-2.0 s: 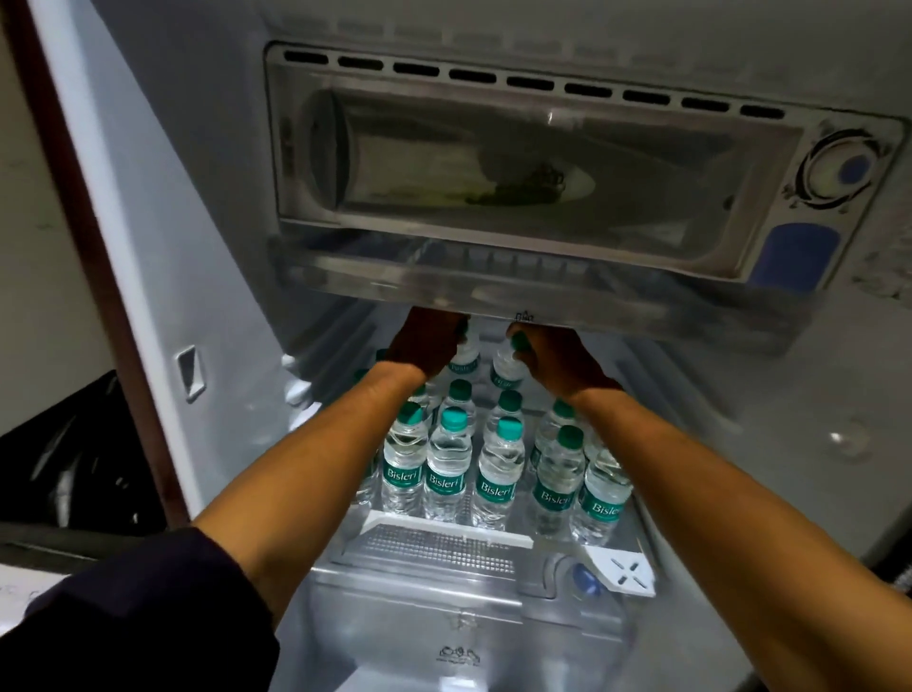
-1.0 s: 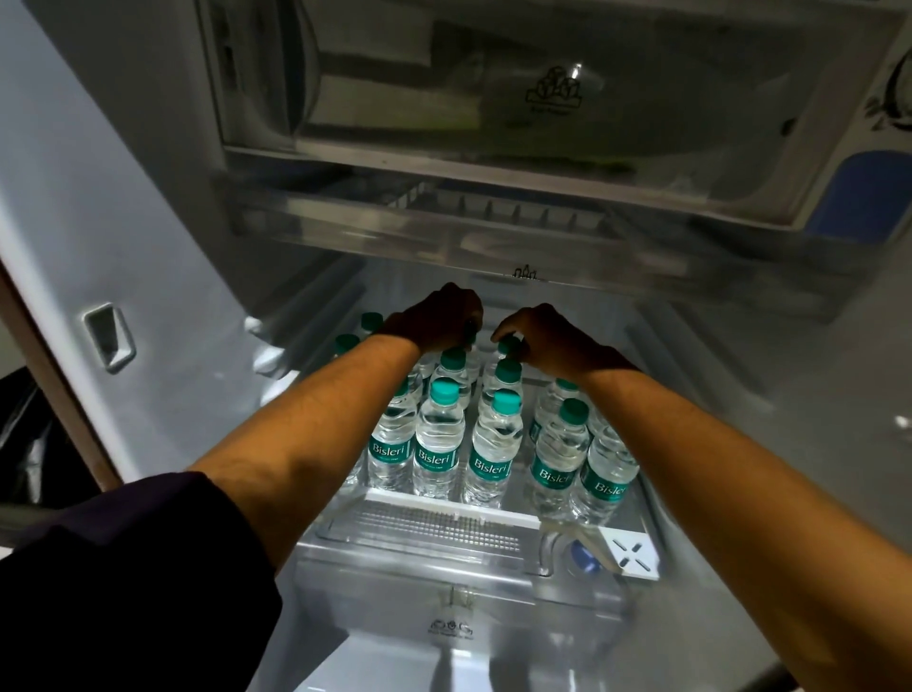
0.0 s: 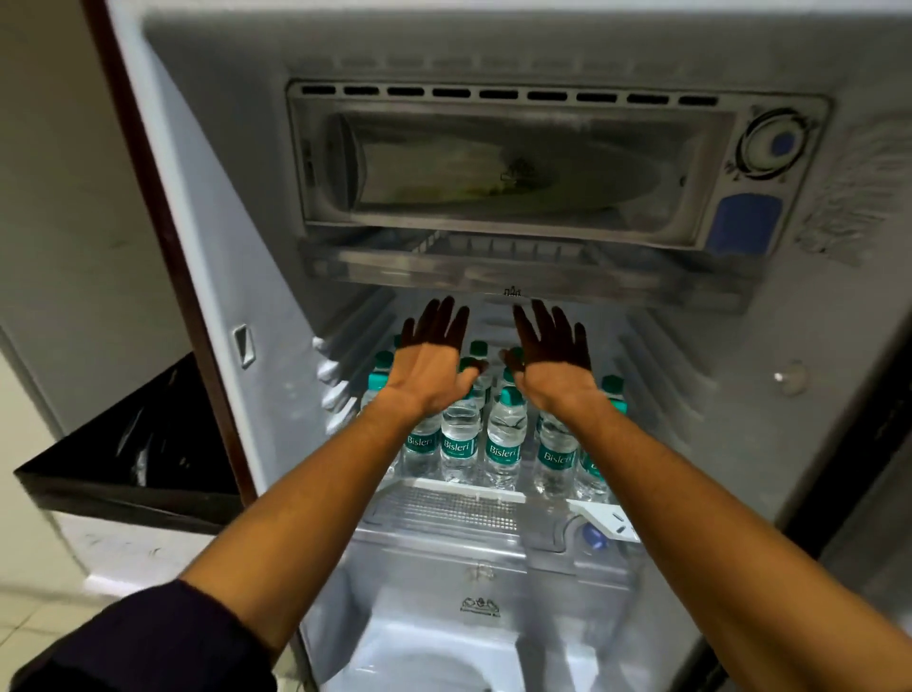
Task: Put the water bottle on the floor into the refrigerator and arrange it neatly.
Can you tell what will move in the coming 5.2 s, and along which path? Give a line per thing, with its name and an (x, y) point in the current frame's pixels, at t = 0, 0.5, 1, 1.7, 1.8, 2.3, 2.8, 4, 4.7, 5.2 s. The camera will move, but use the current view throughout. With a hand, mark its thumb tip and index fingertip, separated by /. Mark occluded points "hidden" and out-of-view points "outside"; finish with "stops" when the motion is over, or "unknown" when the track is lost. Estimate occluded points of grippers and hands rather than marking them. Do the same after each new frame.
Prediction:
small water bottle with teal cap: hidden hidden hidden hidden hidden hidden hidden outside outside (283, 657)
left hand: (481, 363)/(460, 310) (457, 463)/(420, 390) (331, 643)/(281, 558) outside outside unknown
right hand: (503, 350)/(519, 302) (467, 435)/(499, 370) (341, 605)/(369, 512) outside outside unknown

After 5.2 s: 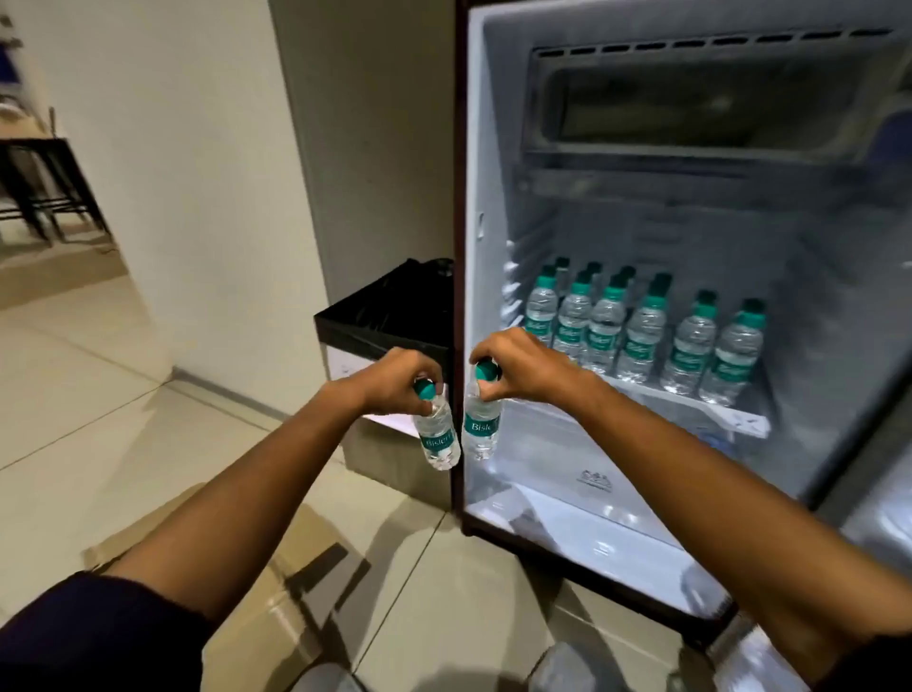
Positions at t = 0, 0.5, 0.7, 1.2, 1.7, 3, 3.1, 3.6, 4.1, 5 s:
small water bottle with teal cap: (436, 427) (556, 323) (594, 287) (671, 245) (689, 249) (704, 289) stops
small water bottle with teal cap: (482, 412) (614, 305) (661, 258) (728, 241) (739, 256) (739, 300) (741, 300) (741, 300) (739, 300) (748, 291)
left hand: (430, 408)/(436, 395) (552, 301)/(562, 287) (586, 276)/(596, 254) (656, 263)/(659, 242) (676, 262)/(675, 247) (711, 282)/(712, 286) (713, 280)/(709, 283) (711, 279)/(719, 276) (699, 277)/(715, 259) (649, 300)/(627, 261)
right hand: (483, 393)/(480, 371) (617, 284)/(611, 264) (667, 247)/(659, 225) (738, 243)/(733, 226) (751, 270)/(741, 254) (750, 282)/(746, 284) (751, 280)/(747, 283) (752, 281)/(748, 283) (743, 283)/(743, 288) (668, 283)/(705, 260)

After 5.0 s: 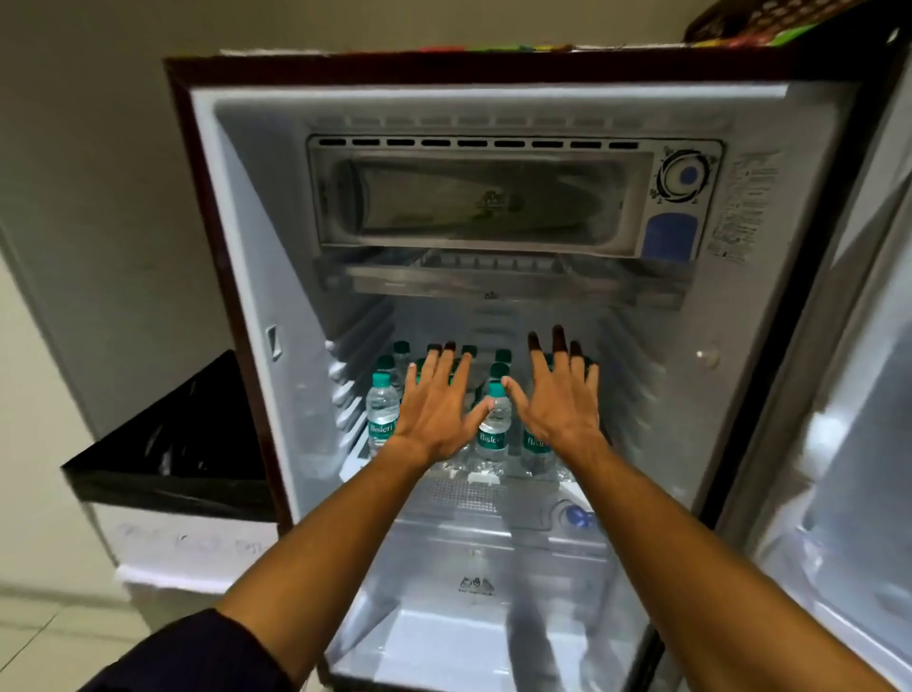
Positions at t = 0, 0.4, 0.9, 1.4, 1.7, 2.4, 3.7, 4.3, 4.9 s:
left hand: (491, 397)/(464, 353) (418, 497)/(384, 437) (227, 681)/(175, 623) outside outside unknown
right hand: (507, 376)/(537, 344) (425, 481)/(455, 418) (250, 646)/(282, 552) outside outside unknown

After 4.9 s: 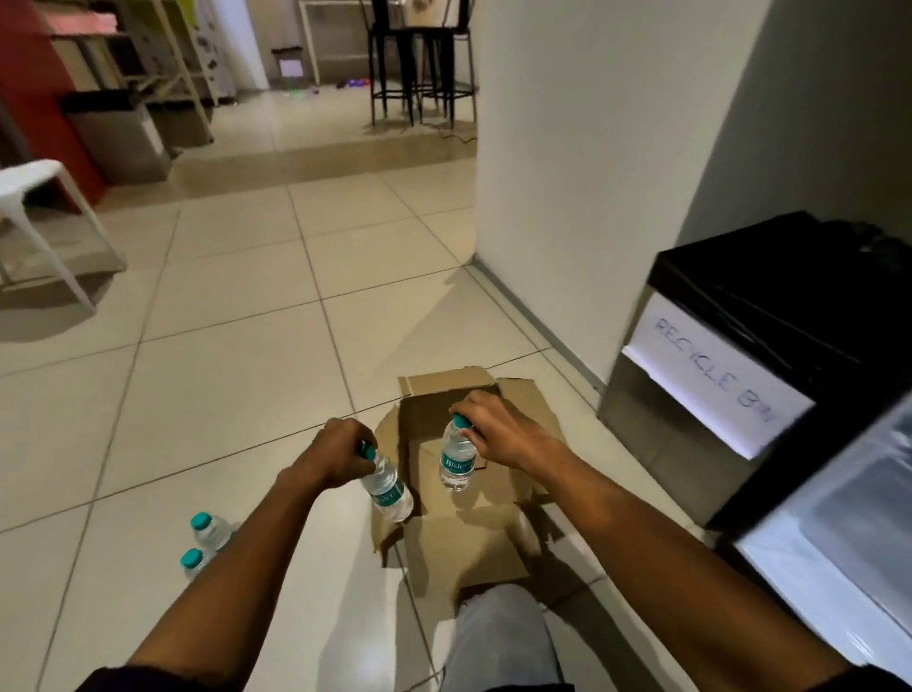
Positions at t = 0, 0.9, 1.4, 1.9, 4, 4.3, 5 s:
small water bottle with teal cap: (385, 484) (781, 497) outside outside hidden outside hidden
small water bottle with teal cap: (457, 454) (885, 526) outside outside outside outside outside
left hand: (372, 466)/(372, 449) (792, 465)/(784, 445) outside outside unknown
right hand: (462, 429)/(453, 401) outside outside outside outside outside outside

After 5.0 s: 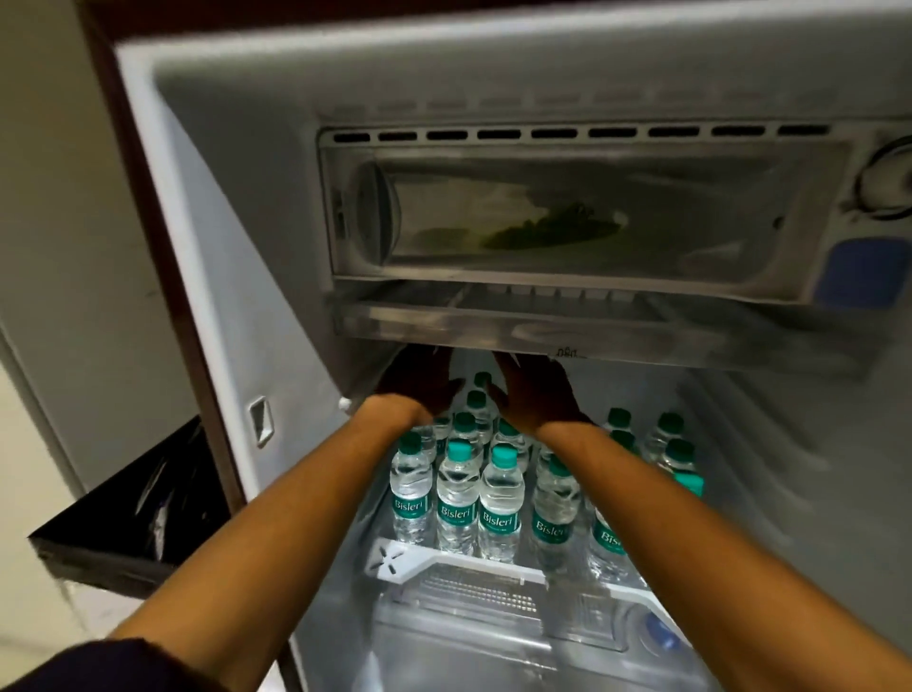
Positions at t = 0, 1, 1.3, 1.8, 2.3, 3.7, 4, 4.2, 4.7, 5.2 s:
left hand: (466, 378)/(457, 328) outside/(312, 599) outside outside unknown
right hand: (485, 381)/(494, 340) (377, 686)/(412, 567) outside outside unknown

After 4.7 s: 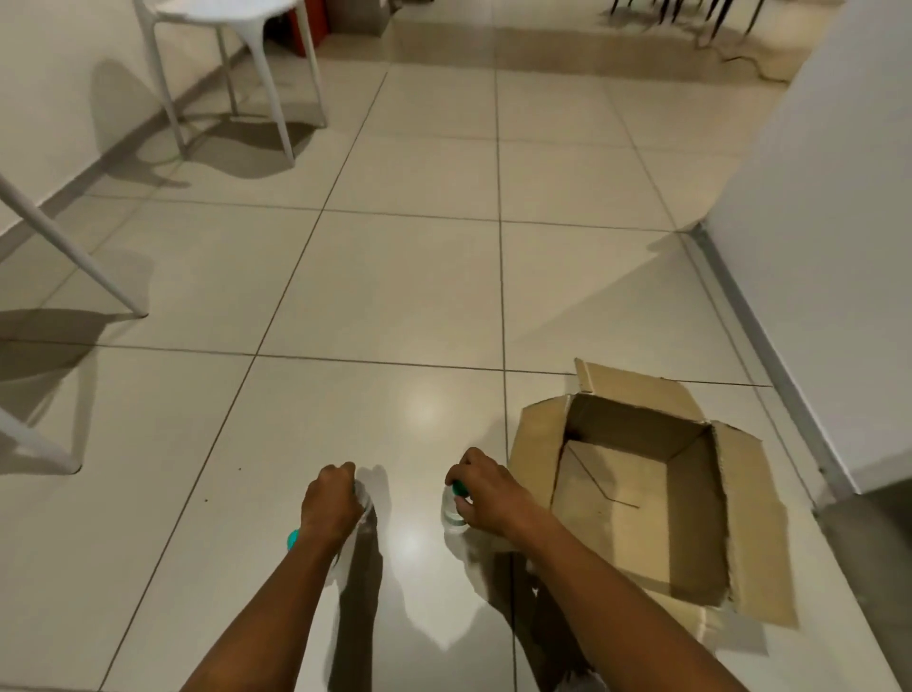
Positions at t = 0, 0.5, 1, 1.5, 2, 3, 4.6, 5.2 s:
small water bottle with teal cap: (358, 499) (459, 481) (713, 543) outside hidden hidden hidden hidden
small water bottle with teal cap: (456, 505) (579, 500) outside outside hidden hidden hidden hidden
left hand: (351, 492)/(349, 490) (455, 463)/(451, 455) (736, 509)/(728, 485) outside unknown
right hand: (456, 491)/(450, 475) (578, 474)/(574, 442) outside outside unknown

